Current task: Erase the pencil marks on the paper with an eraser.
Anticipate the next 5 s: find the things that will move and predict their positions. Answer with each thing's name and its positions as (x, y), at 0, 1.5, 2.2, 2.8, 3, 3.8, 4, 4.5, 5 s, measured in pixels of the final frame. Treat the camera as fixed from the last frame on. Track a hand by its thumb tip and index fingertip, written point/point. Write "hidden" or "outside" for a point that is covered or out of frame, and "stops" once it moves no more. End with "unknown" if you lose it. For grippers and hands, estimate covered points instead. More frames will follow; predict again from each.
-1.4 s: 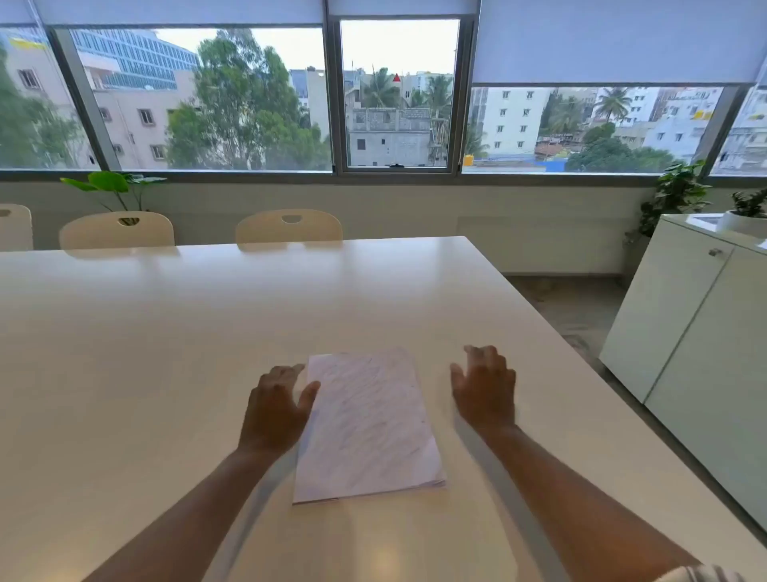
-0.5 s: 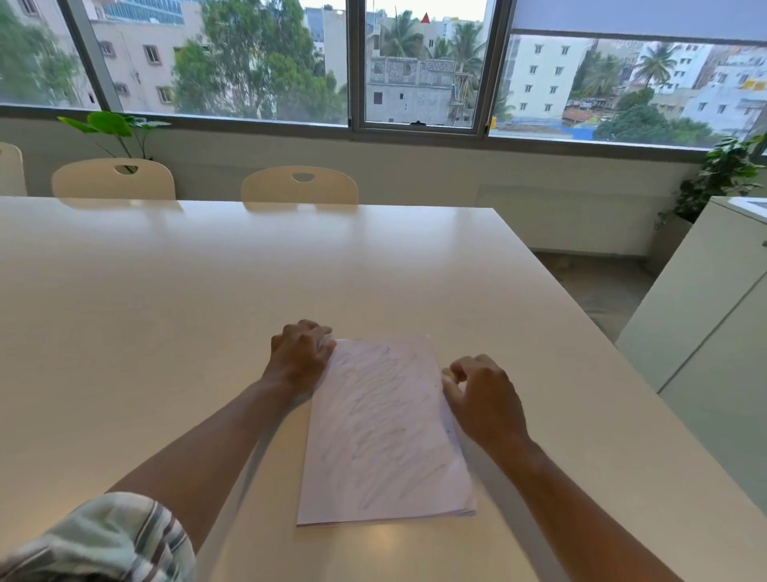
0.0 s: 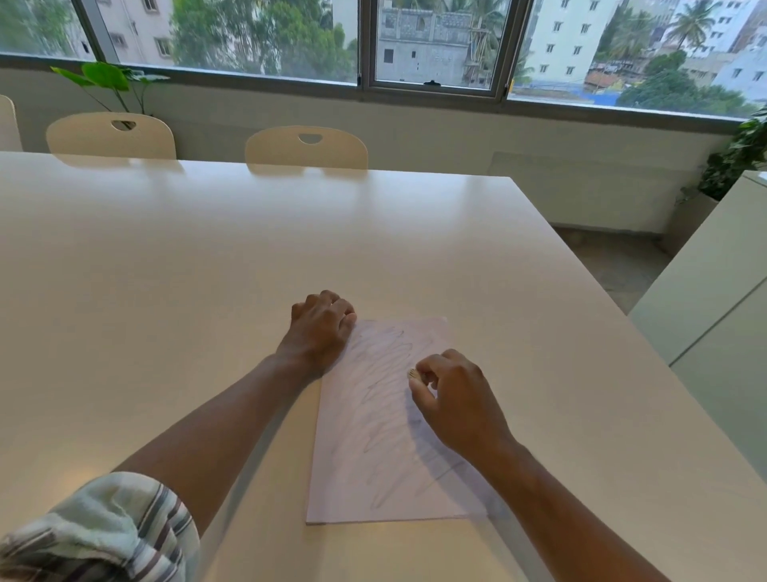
small white eraser: (415, 374) (362, 507) (371, 475) (343, 516) (352, 486) (336, 509) (379, 457) (378, 497) (349, 557)
left hand: (348, 313)/(350, 318) (345, 578)/(339, 454) outside/(332, 446) outside/(331, 445) outside/(331, 444) stops
right hand: (414, 372)/(416, 380) (364, 497)/(366, 498) (378, 475)/(384, 486) (343, 518)/(344, 516) (351, 487)/(351, 489) (334, 506)/(338, 513) (383, 454)/(387, 463) (383, 492)/(387, 505) (350, 557)/(351, 562)

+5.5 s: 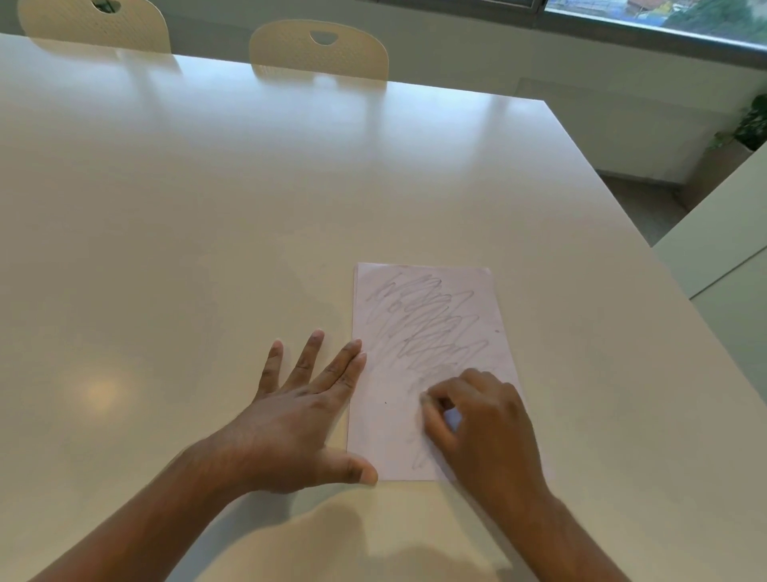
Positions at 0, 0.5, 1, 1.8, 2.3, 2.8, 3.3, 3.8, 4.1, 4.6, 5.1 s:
small white eraser: (427, 397) (419, 417) (402, 450) (411, 468) (459, 426) (460, 430) (454, 441) (465, 418) (447, 430) (485, 387) (463, 406)
left hand: (378, 472)/(361, 349) (377, 472)/(360, 348) (376, 472)/(361, 349) (378, 470)/(362, 347) (381, 464)/(363, 342) (434, 459)/(449, 355) (433, 457)/(445, 352) (432, 459)/(447, 353) (437, 466)/(445, 353) stops
right hand: (433, 400)/(437, 411) (422, 420)/(425, 429) (405, 449)/(410, 456) (419, 464)/(423, 475) (467, 438)/(459, 431) (463, 440)/(455, 427) (461, 441)/(464, 453) (467, 423)/(470, 426) (450, 430)/(453, 433) (490, 387)/(491, 392) (466, 406)/(469, 416)

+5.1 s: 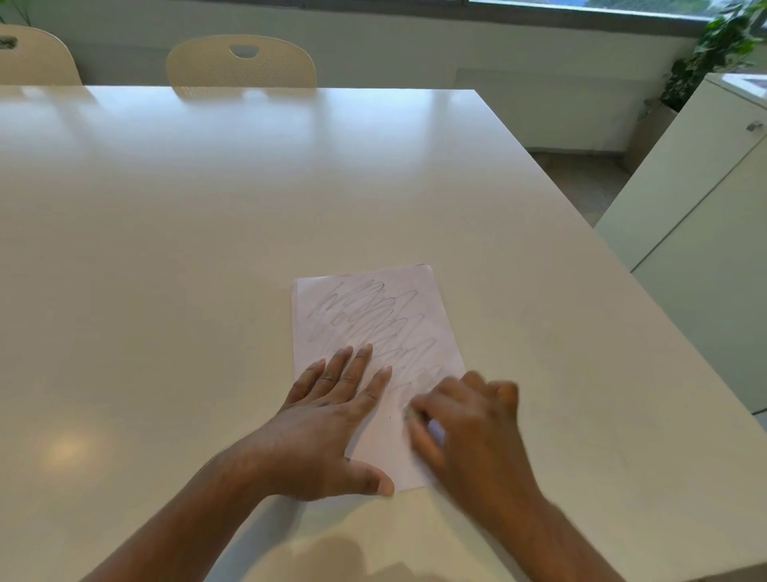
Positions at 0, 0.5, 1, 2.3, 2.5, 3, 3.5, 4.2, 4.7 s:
small white eraser: (412, 413) (425, 434) (435, 429) (457, 435) (442, 450) (446, 415) (456, 395) (451, 391) (438, 398)
right hand: (415, 412)/(420, 421) (429, 431)/(434, 438) (442, 429)/(444, 441) (464, 438)/(462, 440) (449, 451)/(448, 457) (454, 418)/(453, 423) (466, 396)/(464, 403) (460, 390)/(462, 399) (444, 399)/(444, 409)

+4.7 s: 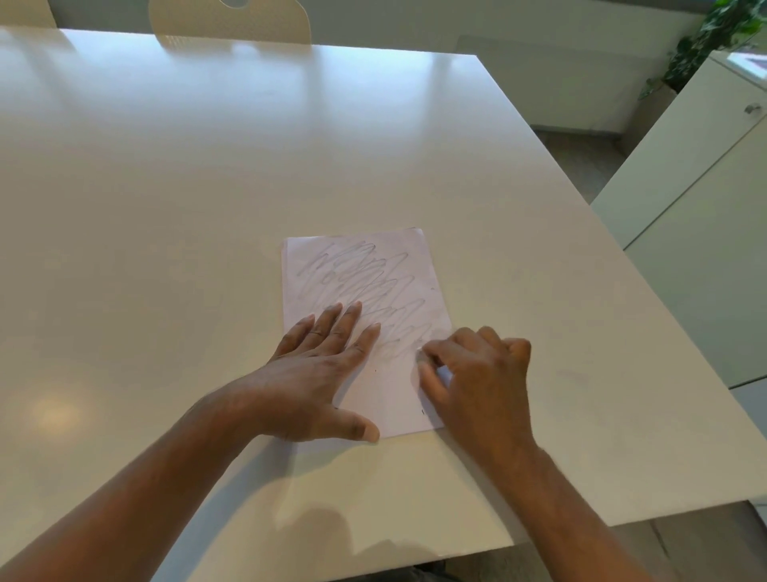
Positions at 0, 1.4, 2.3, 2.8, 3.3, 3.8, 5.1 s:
small white eraser: (424, 354) (422, 333) (411, 323) (388, 339) (401, 349) (410, 340) (401, 306)
left hand: (377, 429)/(377, 320) (379, 429)/(365, 312) (377, 427)/(363, 311) (378, 428)/(363, 312) (376, 427)/(363, 311) (376, 428)/(363, 313) (377, 428)/(358, 309)
right hand: (430, 355)/(430, 365) (426, 331)/(429, 337) (414, 322)/(419, 333) (395, 338)/(404, 350) (410, 341)/(418, 354) (419, 337)/(427, 348) (408, 302)/(417, 313)

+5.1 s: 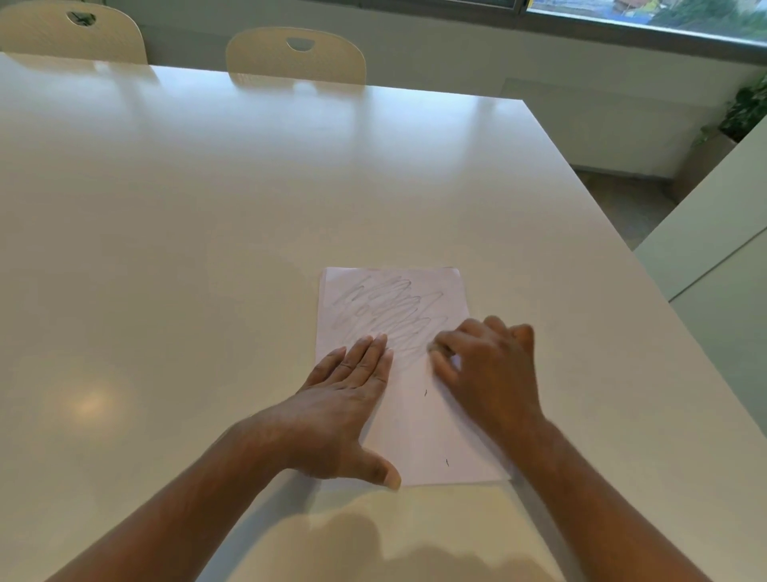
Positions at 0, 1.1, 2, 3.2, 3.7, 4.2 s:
small white eraser: (434, 347) (409, 364) (445, 329) (454, 384) (447, 436) (434, 409)
right hand: (441, 344)/(449, 355) (419, 359)/(426, 370) (452, 325)/(459, 339) (460, 383)/(463, 393) (451, 435)/(457, 446) (435, 412)/(435, 411)

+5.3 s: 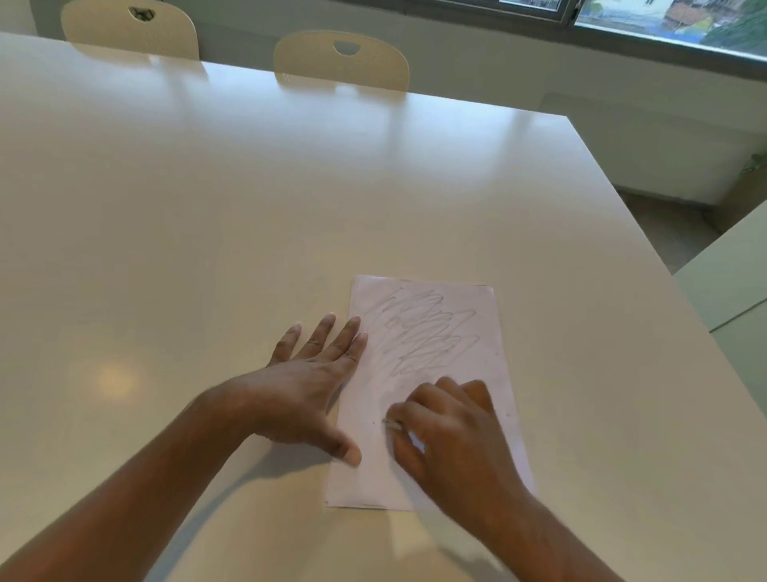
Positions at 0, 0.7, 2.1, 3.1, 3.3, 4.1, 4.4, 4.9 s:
small white eraser: (393, 424) (384, 430) (390, 389) (399, 354) (362, 395) (354, 391) (401, 331) (401, 339)
right hand: (393, 425)/(396, 428) (387, 427)/(394, 436) (396, 384)/(403, 396) (406, 348)/(411, 361) (363, 390)/(366, 396) (355, 387)/(359, 390) (407, 329)/(412, 346) (411, 335)/(418, 352)

